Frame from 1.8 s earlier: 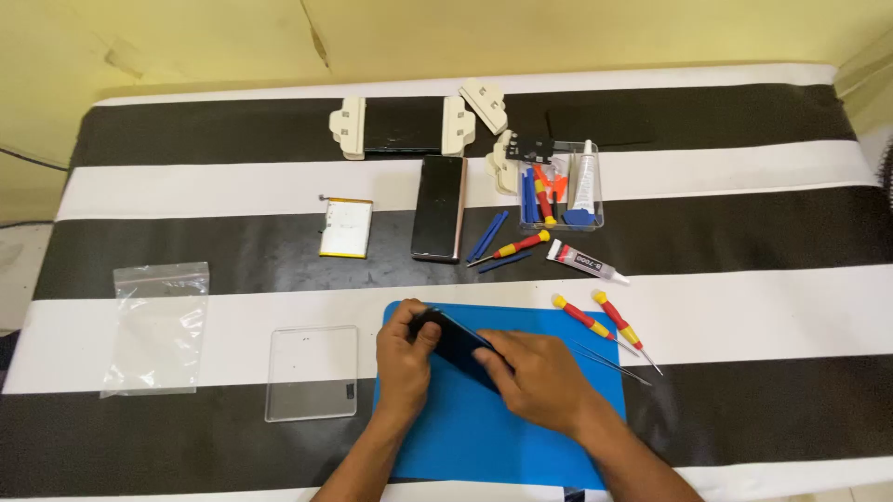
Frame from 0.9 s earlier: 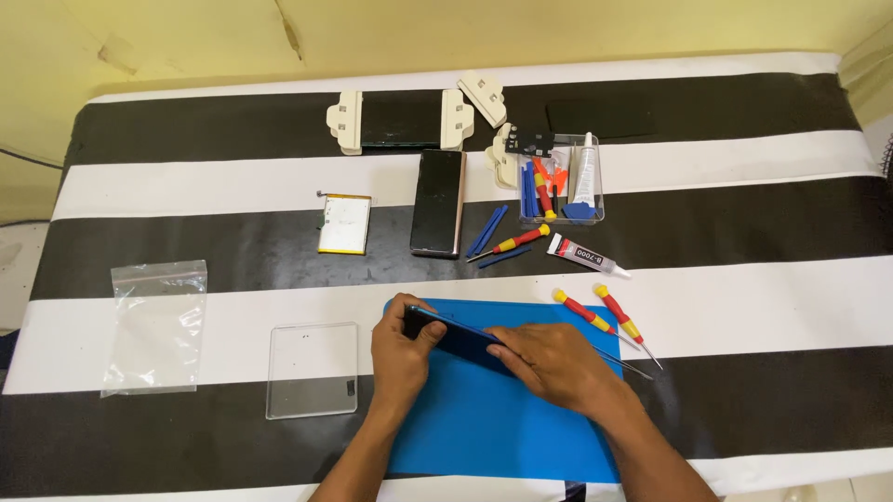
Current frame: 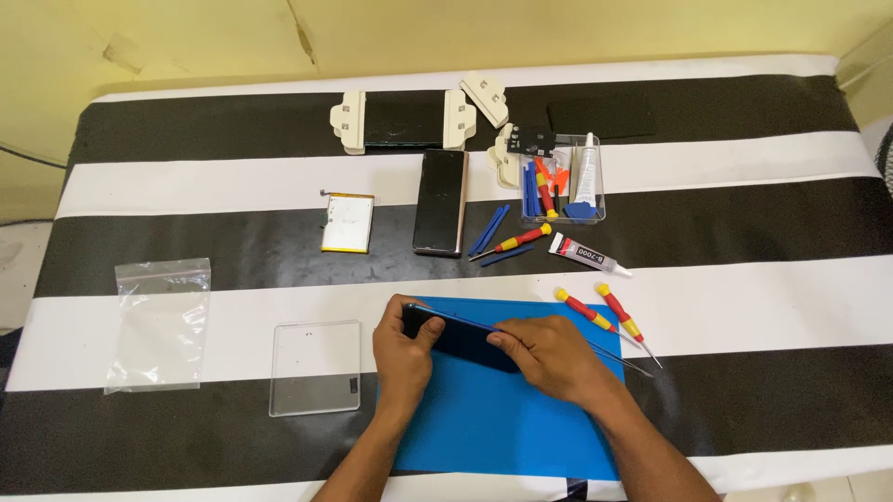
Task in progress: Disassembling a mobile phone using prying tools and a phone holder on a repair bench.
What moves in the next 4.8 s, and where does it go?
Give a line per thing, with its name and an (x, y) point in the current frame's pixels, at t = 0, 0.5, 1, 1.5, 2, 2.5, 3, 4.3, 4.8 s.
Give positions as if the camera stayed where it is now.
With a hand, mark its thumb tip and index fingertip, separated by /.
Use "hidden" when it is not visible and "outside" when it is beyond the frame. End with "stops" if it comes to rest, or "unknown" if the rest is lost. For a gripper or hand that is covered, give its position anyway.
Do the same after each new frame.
blue phone with black screen: (467, 340) (465, 336) (473, 329) (485, 316) (459, 307) (492, 377) (509, 336) (486, 323) (493, 339)
left hand: (441, 309)/(427, 317) (430, 306)/(419, 315) (435, 311)/(426, 313) (435, 301)/(430, 327) (439, 310)/(417, 356) (485, 345)/(459, 373) (440, 317)/(437, 267) (474, 336)/(473, 319) (485, 352)/(488, 329)
right hand: (495, 332)/(482, 334) (508, 347)/(493, 323) (508, 339)/(499, 315) (533, 301)/(557, 319) (508, 314)/(501, 327) (492, 322)/(489, 308) (553, 283)/(551, 272) (542, 300)/(539, 283) (543, 294)/(521, 253)

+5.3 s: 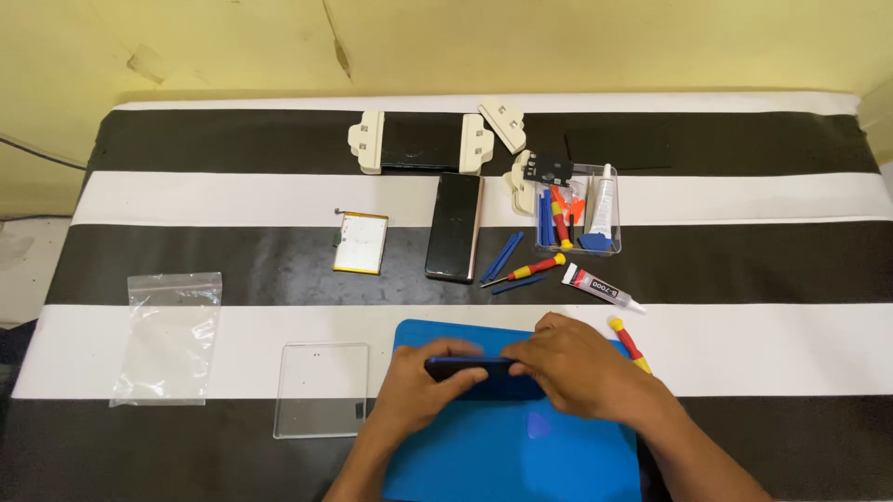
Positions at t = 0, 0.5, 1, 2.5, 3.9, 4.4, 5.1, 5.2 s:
blue phone with black screen: (491, 378) (468, 327) (483, 351) (496, 366) (492, 368) (444, 329) (430, 315) (427, 310)
cream plastic clamp: (504, 124) (504, 124) (503, 118) (558, 282) (517, 302) (391, 273) (363, 279) (353, 283)
cream plastic clamp: (520, 183) (520, 183) (520, 183) (520, 183) (520, 183) (501, 187) (561, 231) (556, 263)
left hand: (482, 372)/(479, 356) (475, 341)/(473, 350) (486, 359)/(475, 373) (494, 363)/(469, 379) (485, 362)/(495, 348) (439, 330)/(436, 285) (423, 313)/(420, 272) (419, 312)/(413, 271)
right hand: (518, 370)/(503, 358) (536, 308)/(500, 302) (512, 124)/(525, 135) (566, 275)/(561, 248) (552, 286)/(536, 261) (490, 194)/(514, 161) (575, 225)/(592, 212) (572, 277)/(568, 255)

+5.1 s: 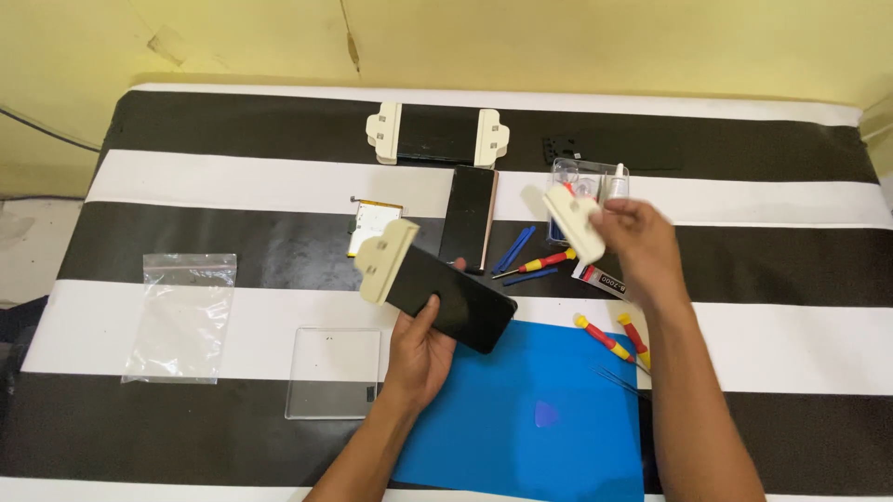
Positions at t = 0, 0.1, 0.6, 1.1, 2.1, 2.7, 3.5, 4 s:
blue phone with black screen: (445, 298) (443, 293) (451, 302) (445, 301) (500, 362) (499, 361) (443, 298) (483, 321)
cream plastic clamp: (384, 259) (374, 262) (375, 277) (375, 278) (485, 432) (485, 432) (482, 354) (501, 393)
cream plastic clamp: (575, 222) (570, 253) (523, 308) (516, 307) (522, 296) (517, 294) (401, 247) (470, 253)
left hand: (439, 296)/(437, 257) (436, 295)/(430, 255) (440, 306)/(431, 270) (441, 305)/(429, 267) (483, 342)/(498, 325) (484, 337)/(495, 324) (425, 298)/(416, 270) (472, 323)/(469, 284)
right hand: (590, 216)/(605, 205) (585, 266)/(581, 246) (531, 315)/(533, 316) (524, 322)/(523, 311) (563, 291)/(544, 284) (555, 296)/(539, 287) (493, 355)/(483, 349) (509, 341)/(509, 347)

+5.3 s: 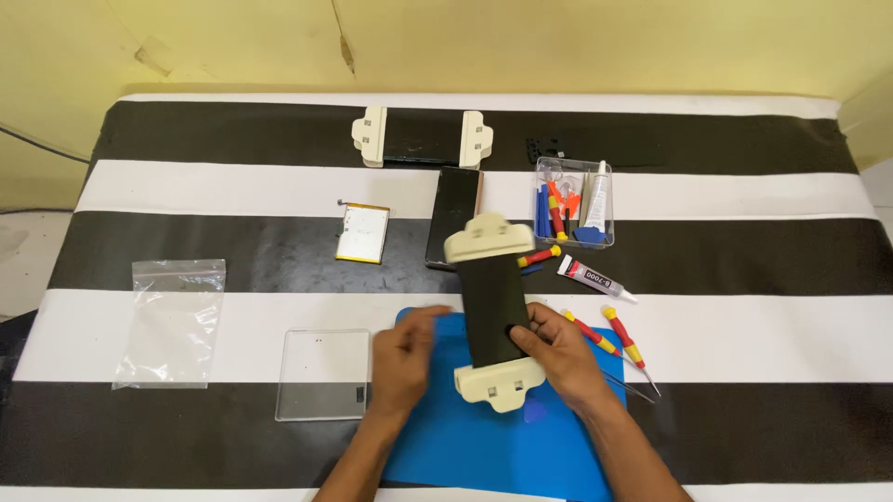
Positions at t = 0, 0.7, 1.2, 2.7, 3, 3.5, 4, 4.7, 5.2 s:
blue phone with black screen: (494, 310) (547, 274) (508, 266) (487, 284) (471, 286) (328, 210) (322, 186) stops
cream plastic clamp: (500, 382) (524, 343) (487, 340) (464, 353) (464, 361) (329, 266) (326, 237) (340, 235) (332, 237)
cream plastic clamp: (488, 238) (571, 210) (532, 191) (520, 217) (487, 217) (332, 156) (323, 136) stops
black phone with rose-gold edge: (455, 209) (455, 209) (455, 209) (455, 209) (455, 209) (455, 209) (455, 209) (454, 208) (450, 238)
white phone battery with yellow edges: (363, 233) (367, 230) (391, 232) stops
left hand: (425, 318)/(449, 313) (393, 259)/(362, 221) (447, 330)/(445, 292) (440, 319)/(441, 297) (450, 302)/(455, 302) (302, 223)/(306, 229) (298, 196)/(293, 197) (353, 203)/(289, 175) (342, 212)/(277, 174)
right hand: (509, 326)/(499, 326) (552, 294)/(543, 286) (514, 296)/(510, 280) (485, 315)/(481, 287) (471, 316)/(470, 295) (470, 316)/(465, 302) (475, 312)/(468, 299) (413, 251)/(463, 210) (430, 291)/(467, 233)

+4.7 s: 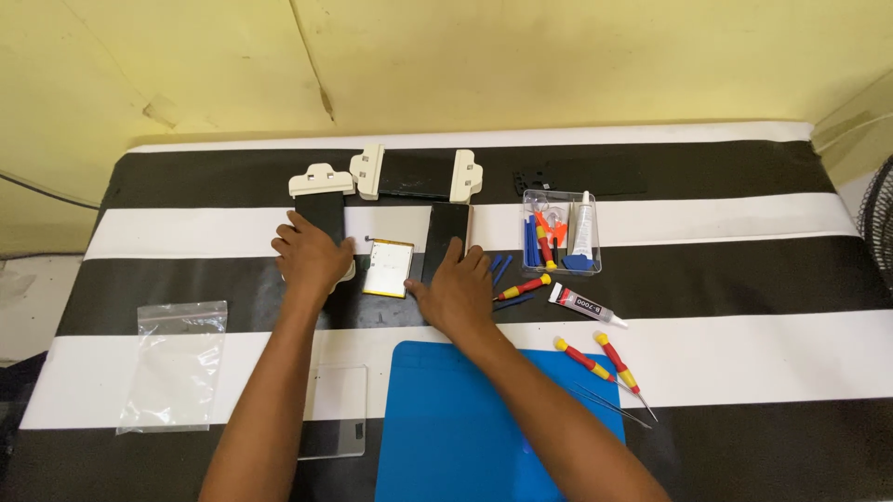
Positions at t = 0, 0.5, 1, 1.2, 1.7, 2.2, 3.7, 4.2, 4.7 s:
blue phone with black screen: (321, 224) (318, 226) (322, 215) (325, 208) (349, 182) (360, 176) (382, 167) stops
cream plastic clamp: (339, 272) (332, 275) (345, 261) (348, 253) (367, 226) (378, 219) (382, 209) stops
cream plastic clamp: (321, 180) (320, 182) (320, 170) (322, 161) (347, 137) (358, 131) (383, 125) stops
black phone with rose-gold edge: (446, 243) (444, 272) (449, 283) stops
black phone with two cream clamps: (416, 173) (416, 173) (417, 173) (416, 174) (411, 177) (419, 175) (443, 163) stops
left hand: (351, 240)/(289, 216) (340, 249)/(277, 216) (343, 236)/(288, 207) (343, 231)/(293, 201) (369, 204)/(320, 176) (381, 199)/(338, 168) unknown
right hand: (410, 285)/(456, 243) (427, 324)/(461, 265) (423, 196)/(425, 153) (421, 202)/(437, 157) (382, 181)/(421, 172) (394, 183)/(446, 151) unknown

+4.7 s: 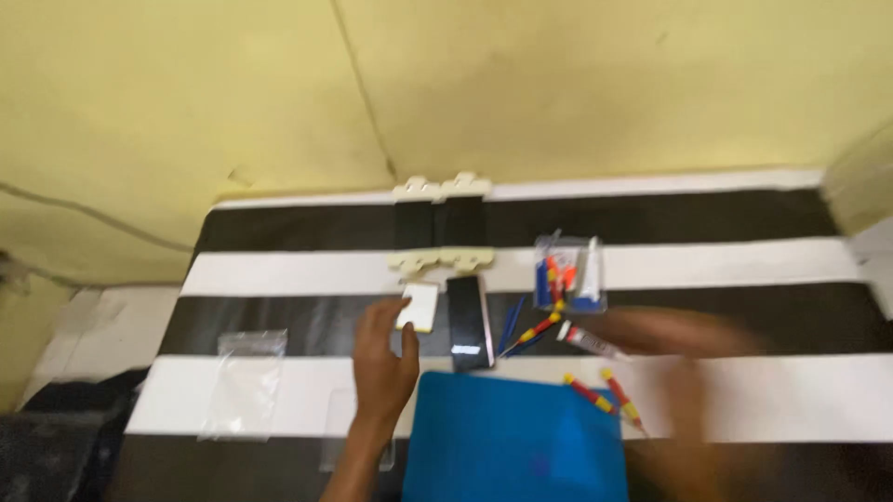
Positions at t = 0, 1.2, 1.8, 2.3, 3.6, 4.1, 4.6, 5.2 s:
black phone with rose-gold edge: (470, 322) (576, 405) (491, 451) (493, 438) (486, 444) stops
black phone with two cream clamps: (465, 220) (465, 220) (465, 220) (465, 220) (465, 220) (465, 220) (461, 220) (469, 260)
white phone battery with yellow edges: (419, 307) (419, 307) (419, 307) (419, 307) (419, 307) (420, 311) (372, 309) (329, 332)
left hand: (283, 337)/(267, 355) (447, 384)/(447, 364) (478, 478)/(478, 427) (464, 426)/(475, 425) (471, 465)/(477, 408) (412, 285)/(378, 256) (378, 336)/(342, 303) (410, 290)/(400, 252)
right hand: (494, 328)/(523, 295) (584, 462)/(576, 385) (522, 480)/(484, 422) (521, 414)/(501, 430) (517, 476)/(487, 413) (466, 310)/(462, 276) (466, 277)/(459, 256) (482, 322)/(481, 295)

